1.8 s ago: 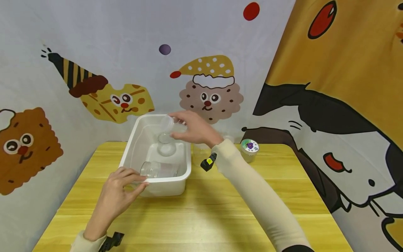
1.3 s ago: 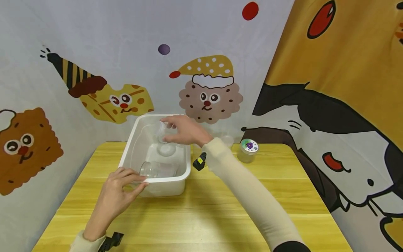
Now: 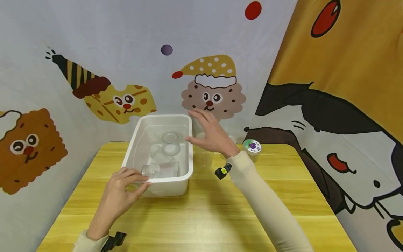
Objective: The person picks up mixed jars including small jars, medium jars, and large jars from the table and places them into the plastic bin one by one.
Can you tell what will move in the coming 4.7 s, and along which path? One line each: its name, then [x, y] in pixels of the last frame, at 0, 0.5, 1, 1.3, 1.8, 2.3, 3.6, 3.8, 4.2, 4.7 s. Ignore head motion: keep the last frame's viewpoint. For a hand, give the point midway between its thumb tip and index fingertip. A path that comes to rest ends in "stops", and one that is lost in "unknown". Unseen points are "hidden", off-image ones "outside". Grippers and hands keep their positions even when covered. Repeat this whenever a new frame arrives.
right hand: [188, 125] [204, 124] [223, 124] [231, 125] [244, 128] [256, 133] [258, 148] stops

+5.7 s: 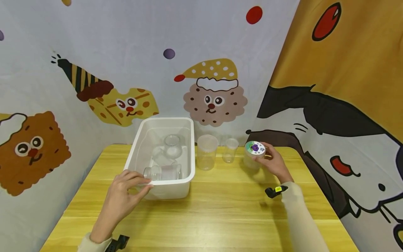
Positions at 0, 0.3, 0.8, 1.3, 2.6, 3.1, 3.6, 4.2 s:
clear jar with purple cartoon lid: [254, 153] [253, 152] [252, 149] [249, 147] [231, 142] [222, 139] [211, 136] [197, 134]
right hand: [259, 150] [258, 148] [256, 145] [252, 143] [235, 139] [225, 137] [213, 133] [197, 133]

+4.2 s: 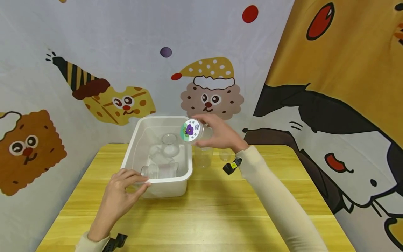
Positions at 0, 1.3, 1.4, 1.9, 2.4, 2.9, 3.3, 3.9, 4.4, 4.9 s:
clear jar with purple cartoon lid: [194, 132] [153, 144] stops
right hand: [194, 131] [170, 134] [172, 133] [181, 127] [197, 124] unknown

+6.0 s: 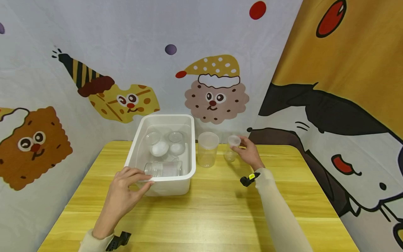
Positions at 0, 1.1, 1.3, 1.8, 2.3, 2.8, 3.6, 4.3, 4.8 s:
small clear plastic jar: [232, 148] [232, 142] [232, 140] [228, 134] [220, 130] [208, 129] [186, 130] [173, 132] [167, 135]
right hand: [234, 142] [234, 135] [233, 133] [228, 127] [218, 123] [205, 122] [184, 126] [171, 130] [164, 136]

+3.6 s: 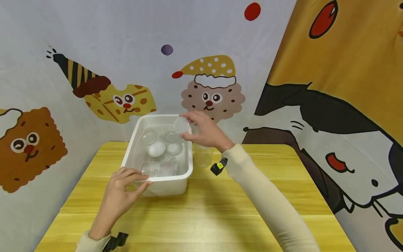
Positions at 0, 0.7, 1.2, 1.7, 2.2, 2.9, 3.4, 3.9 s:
small clear plastic jar: [183, 130] [169, 132] [163, 135] [160, 152] stops
right hand: [181, 126] [168, 130] [161, 136] [164, 131] [175, 121] [193, 121] [203, 124] [207, 129]

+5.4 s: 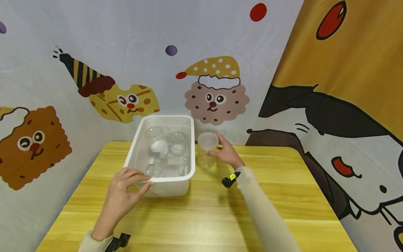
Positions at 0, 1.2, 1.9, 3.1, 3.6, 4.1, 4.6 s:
large clear plastic jar: [207, 150] [210, 143] [208, 137] [184, 130] [171, 127] [165, 155] [165, 155]
right hand: [209, 143] [211, 134] [207, 129] [185, 124] [169, 122] [157, 128] [162, 123]

